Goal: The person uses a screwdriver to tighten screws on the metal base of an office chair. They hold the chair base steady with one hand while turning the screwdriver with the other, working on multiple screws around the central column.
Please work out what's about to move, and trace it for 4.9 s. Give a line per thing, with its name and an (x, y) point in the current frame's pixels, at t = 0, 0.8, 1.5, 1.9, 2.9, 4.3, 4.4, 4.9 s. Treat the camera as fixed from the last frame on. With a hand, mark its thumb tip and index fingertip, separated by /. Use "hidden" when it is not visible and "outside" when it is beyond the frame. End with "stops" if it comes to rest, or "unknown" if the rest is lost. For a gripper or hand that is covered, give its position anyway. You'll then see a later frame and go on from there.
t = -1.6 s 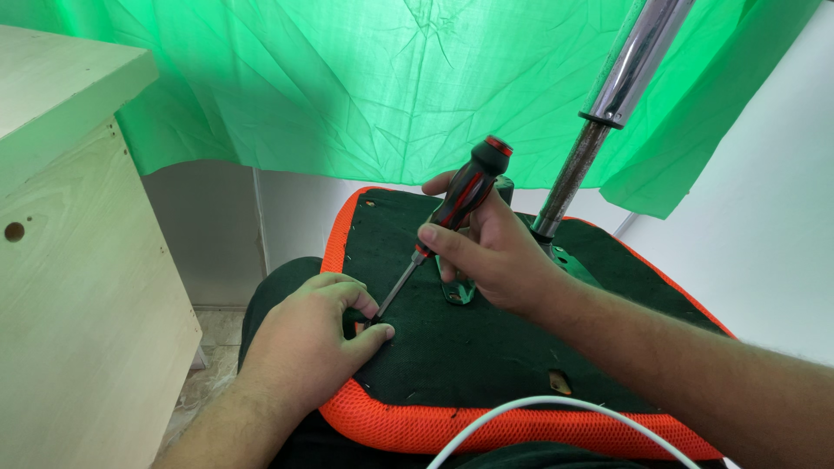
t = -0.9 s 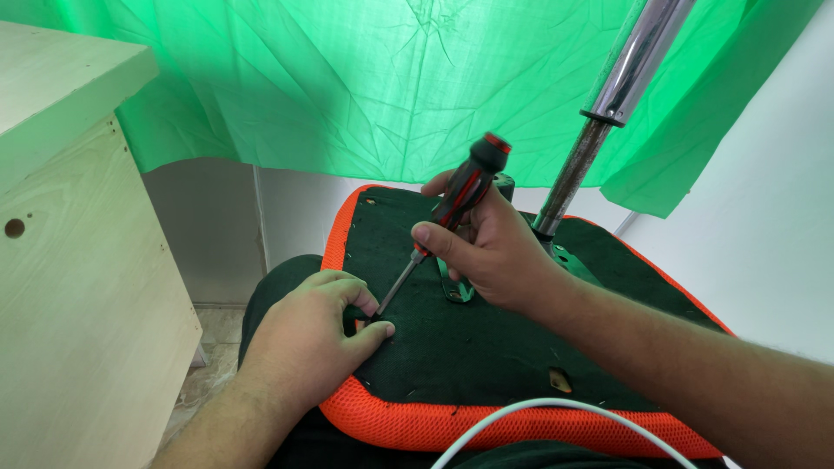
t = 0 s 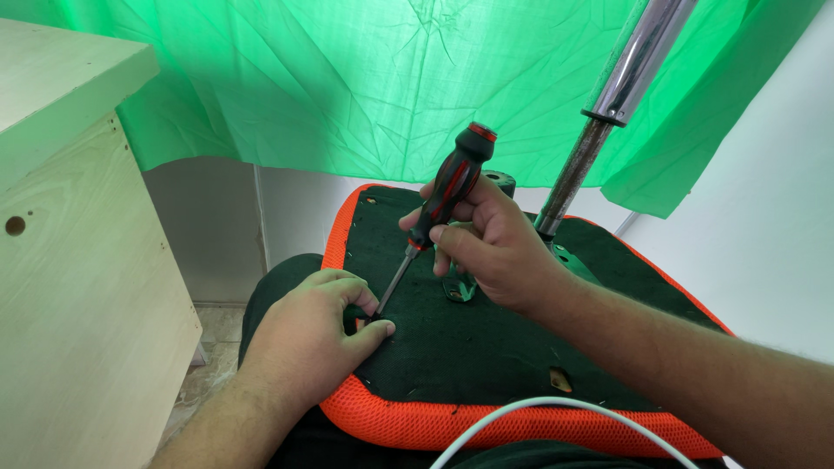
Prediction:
black and red screwdriver: (433, 218) (442, 219) (442, 220) (444, 220) (437, 218) (451, 227) (450, 227) (465, 210)
right hand: (438, 233)/(429, 188) (432, 230)/(435, 200) (429, 223)/(431, 207) (431, 230)/(423, 200) (458, 194)/(458, 165) (445, 211)/(456, 180) (447, 198)/(450, 173) (470, 180)/(468, 173)

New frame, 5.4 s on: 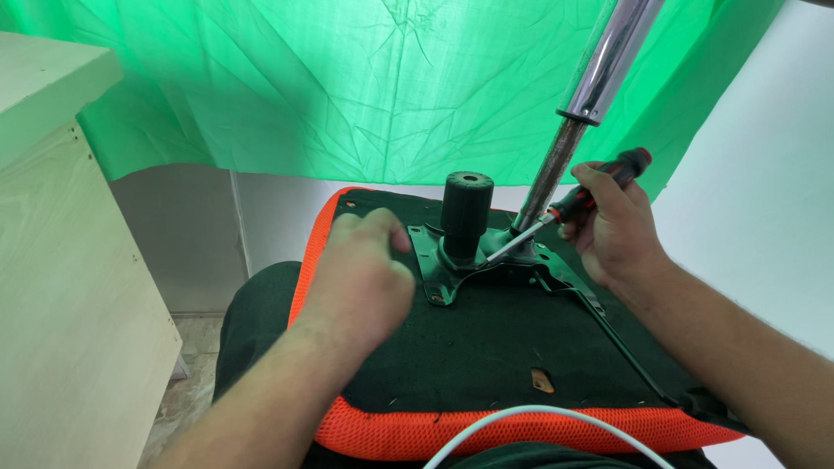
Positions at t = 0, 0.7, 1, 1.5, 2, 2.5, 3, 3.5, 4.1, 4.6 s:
small metal screw: hidden hidden (361, 301) hidden hidden hidden hidden hidden (449, 275) (445, 287)
left hand: (382, 267)/(400, 242) (360, 323)/(399, 304) (359, 314)/(352, 307) (443, 273)/(458, 259) (479, 287)/(483, 287) (468, 284)/(462, 278) (445, 277)/(453, 265) (432, 268)/(431, 255) (447, 284)/(446, 272) (440, 292)/(444, 285)
right hand: (583, 171)/(585, 172) (580, 185)/(583, 188) (576, 185)/(580, 188) (584, 182)/(583, 192) (602, 179)/(598, 192) (595, 180)/(592, 195) (575, 186)/(575, 193) stops

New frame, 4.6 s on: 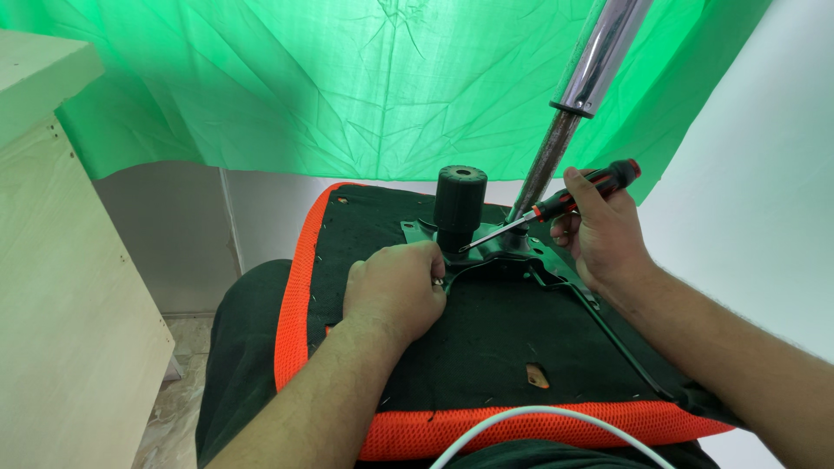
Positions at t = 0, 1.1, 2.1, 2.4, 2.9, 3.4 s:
black and red screwdriver: (553, 206) (511, 205) (502, 198) (497, 200) (493, 202) (504, 200)
right hand: (572, 172)/(572, 184) (513, 178)/(513, 174) (498, 165)/(502, 167) (493, 169)/(500, 171) (492, 169)/(496, 170) (498, 163)/(504, 172)

